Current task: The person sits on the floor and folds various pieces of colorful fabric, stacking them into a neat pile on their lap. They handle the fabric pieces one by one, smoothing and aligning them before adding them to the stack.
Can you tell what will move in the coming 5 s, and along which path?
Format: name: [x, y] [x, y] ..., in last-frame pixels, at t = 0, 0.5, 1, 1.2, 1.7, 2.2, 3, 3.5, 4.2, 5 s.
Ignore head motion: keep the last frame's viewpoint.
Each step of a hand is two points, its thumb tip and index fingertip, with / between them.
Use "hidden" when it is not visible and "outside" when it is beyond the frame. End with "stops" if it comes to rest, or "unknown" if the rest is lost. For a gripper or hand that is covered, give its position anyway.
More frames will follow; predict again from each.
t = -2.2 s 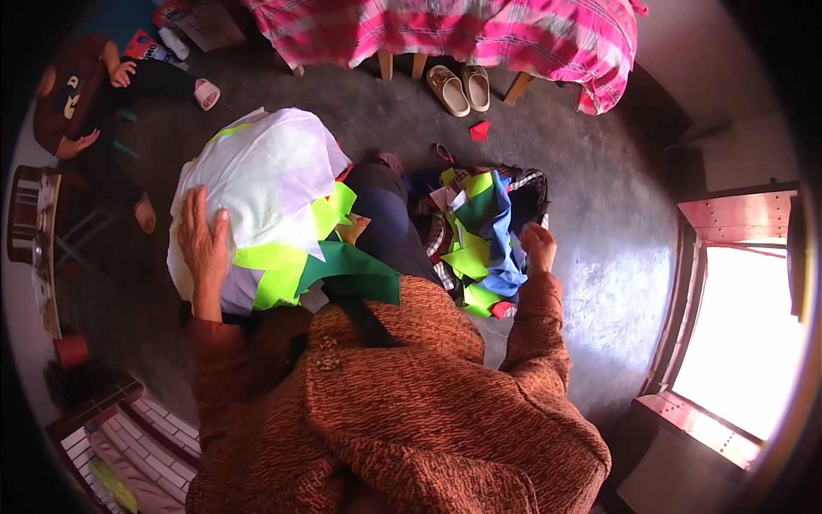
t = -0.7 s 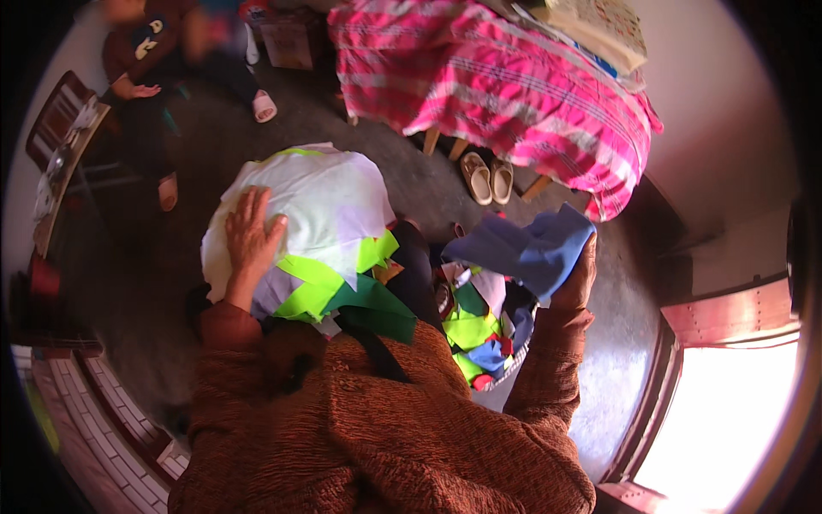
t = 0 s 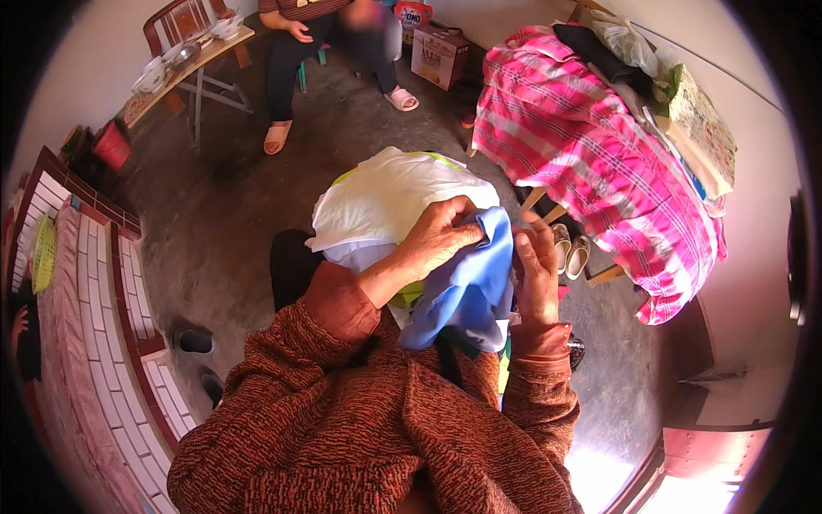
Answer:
large light blue fabric piece: [473, 283] [455, 284] [494, 265] [493, 284] [512, 224] [469, 95] [409, 214] [404, 212] [404, 215] [407, 223]
left hand: [483, 231]/[482, 228] [488, 227]/[486, 218] [482, 270]/[490, 181] [494, 243]/[497, 184] [405, 161]/[408, 148] [329, 62]/[345, 43] [325, 262]/[333, 251] [321, 253]/[321, 242] [313, 256]/[315, 241] [410, 222]/[409, 190]
right hand: [524, 235]/[523, 215] [475, 254]/[480, 249] [520, 223]/[527, 215] [514, 223]/[525, 205] [628, 195]/[622, 162] [577, 118]/[570, 87] [462, 267]/[461, 256] [461, 271]/[462, 261] [445, 278]/[449, 276] [504, 290]/[504, 289]

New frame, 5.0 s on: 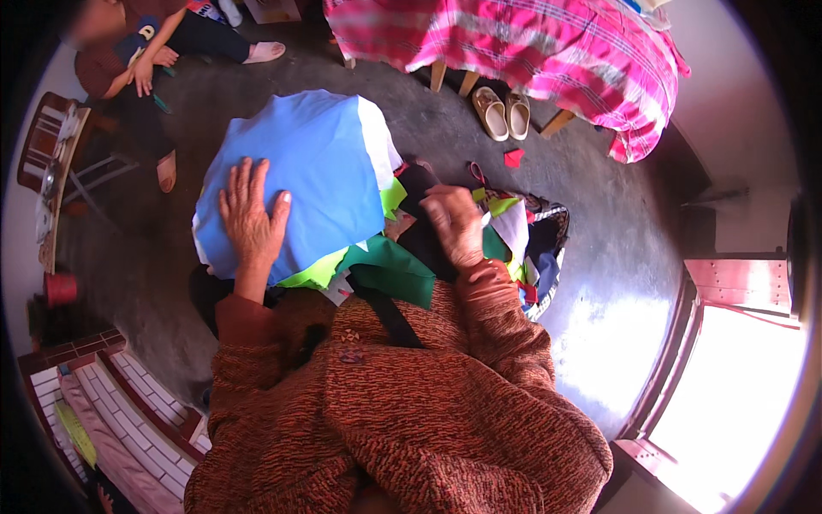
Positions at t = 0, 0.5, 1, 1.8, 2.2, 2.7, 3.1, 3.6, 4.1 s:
pale pink-gray fabric triangle: [512, 229] [511, 231] [514, 229] [549, 247] [482, 115] [256, 181] [260, 173] [267, 176] [282, 195]
left hand: [283, 192]/[263, 160] [282, 198]/[260, 164] [280, 197]/[261, 164] [282, 196]/[261, 165] [298, 189]/[273, 159] [312, 195]/[285, 165] [301, 206]/[280, 190] [274, 185]/[272, 160] [284, 187]/[268, 153]
right hand: [429, 205]/[429, 203] [501, 263]/[530, 247] [507, 247]/[518, 246] [563, 250]/[554, 243] [511, 124]/[501, 108] [304, 166]/[311, 142] [319, 147]/[326, 120] [288, 181]/[297, 144] [351, 170]/[347, 156]

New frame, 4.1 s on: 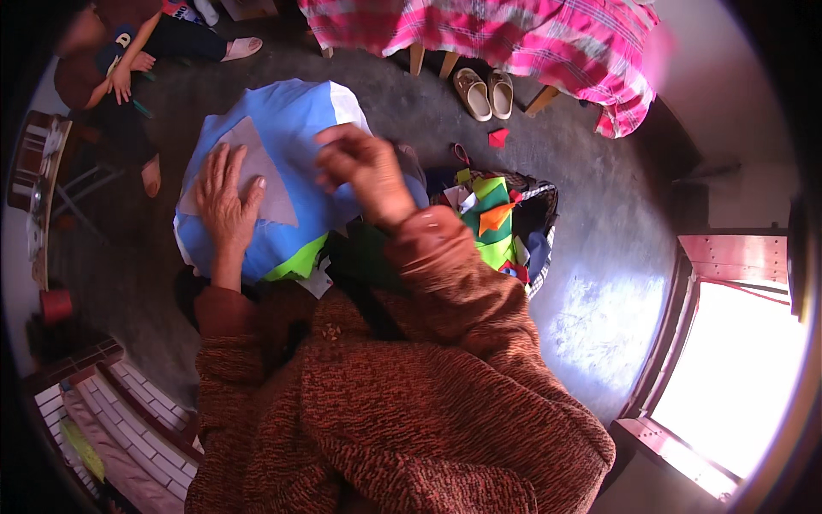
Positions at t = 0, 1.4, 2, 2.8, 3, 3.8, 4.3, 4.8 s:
orange fabric piece: [495, 217] [490, 213] [268, 105] [266, 156] stops
dark green fabric triangle: [488, 224] [488, 224] [488, 224] [488, 224] [488, 224] [482, 232] [485, 238] [531, 211]
lime green fabric piece: [489, 191] [489, 191] [489, 191] [489, 191] [489, 195] [487, 206] [497, 219] [563, 195]
left hand: [260, 180]/[242, 147] [261, 186]/[241, 153] [272, 181]/[243, 150] [251, 188]/[248, 154] [251, 186]/[249, 153] [245, 188]/[240, 158] [245, 187]/[240, 157] [254, 185]/[248, 154]
right hand: [323, 156]/[318, 143] [498, 220]/[488, 212] [272, 95]/[278, 59] [326, 181]/[322, 155] [473, 169]/[471, 158] [494, 214]/[500, 201] [505, 234]/[505, 227] [561, 207]/[560, 198]

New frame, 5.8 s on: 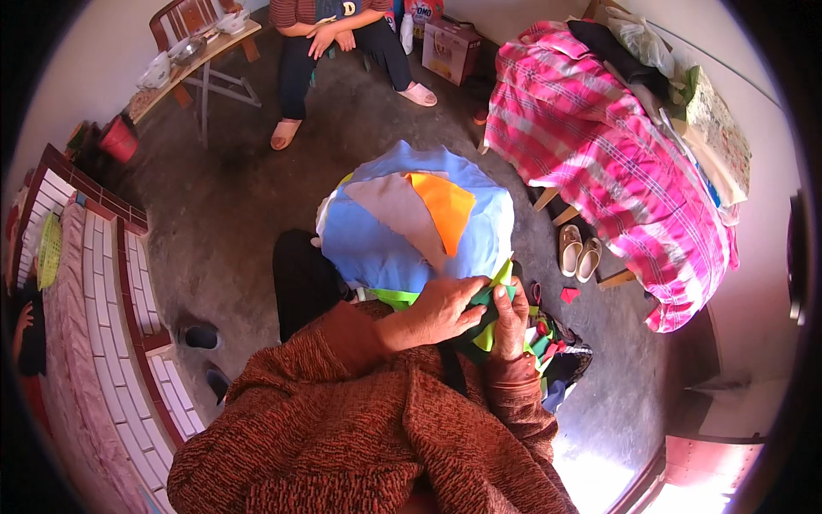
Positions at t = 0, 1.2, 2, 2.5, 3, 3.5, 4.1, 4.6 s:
dark green fabric triangle: [485, 308] [430, 180] [425, 171] stops
lime green fabric piece: [498, 302] [495, 304] [487, 296] [429, 241] [424, 249] stops
left hand: [480, 309]/[488, 283] [405, 167]/[403, 143] [416, 198]/[415, 173] [419, 198]/[417, 173] [429, 240]/[426, 182] [423, 238]/[424, 185] [412, 230]/[418, 182] [414, 230]/[418, 179]
right hand: [501, 287]/[499, 283] [523, 287]/[504, 273] [508, 278]/[501, 265] [451, 225]/[465, 207] [450, 222]/[469, 221] [447, 219]/[456, 215] [413, 239]/[429, 206] [548, 293]/[550, 284]

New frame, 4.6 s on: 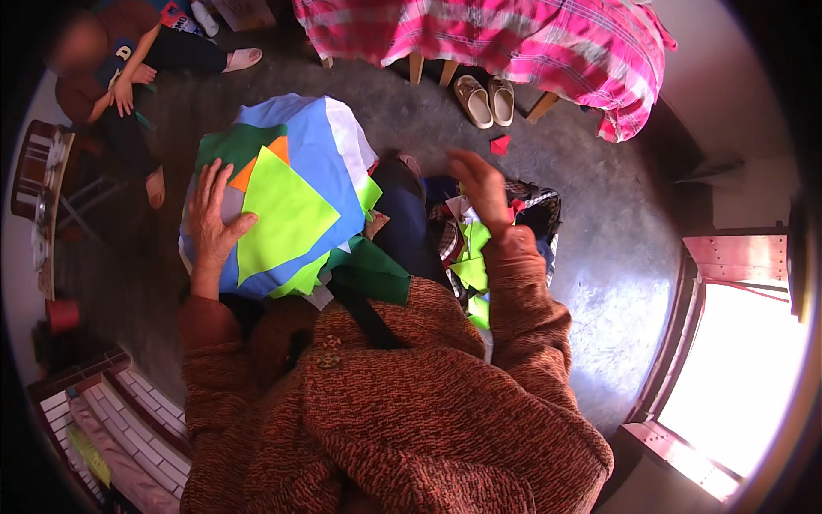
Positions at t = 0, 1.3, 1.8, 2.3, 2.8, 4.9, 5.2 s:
lime green fabric piece: [473, 257] [488, 266] [540, 180] [147, 289] [212, 249] [196, 235] [196, 235]
long dark green fabric strip: hidden [492, 222] [492, 222] hidden hidden [514, 236] [517, 233]
left hand: [257, 215]/[228, 165] [250, 215]/[224, 168] [251, 211]/[231, 170] [214, 258]/[197, 230] [212, 266]/[221, 261] [236, 225]/[218, 195] [241, 223]/[221, 193]
right hand: [452, 170]/[449, 157] [492, 271]/[494, 259] [563, 187]/[554, 175] [224, 241]/[217, 226] [275, 210]/[246, 218] [517, 243]/[520, 242] [535, 248]/[532, 248]

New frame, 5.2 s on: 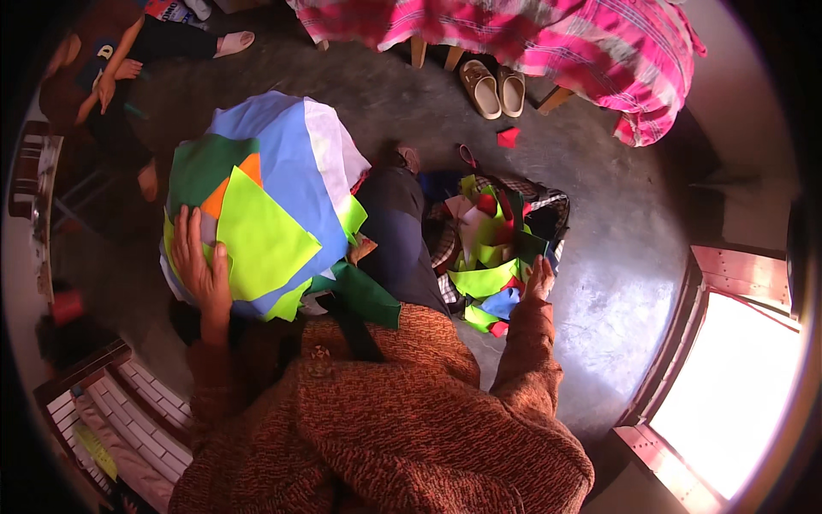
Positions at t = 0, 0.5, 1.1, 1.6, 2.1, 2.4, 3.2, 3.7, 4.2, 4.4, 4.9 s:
long dark green fabric strip: [524, 238] [592, 197] [61, 122] [240, 166] [255, 165] stops
dark navy fabric piece: [545, 264] [545, 264] [545, 264] [545, 264] [545, 264] [545, 264] [545, 264] [542, 262] [531, 264] [542, 257] [556, 234]
left hand: [221, 242]/[198, 210] [236, 235]/[206, 205] [240, 229]/[210, 201] [243, 228]/[208, 199] [241, 230]/[212, 201] [231, 237]/[202, 208] [211, 245]/[181, 218] [204, 248]/[187, 214] [205, 246]/[188, 214] [207, 244]/[190, 212] [239, 232]/[214, 203]
right hand: [541, 255]/[539, 254] [632, 200]/[618, 181] unknown

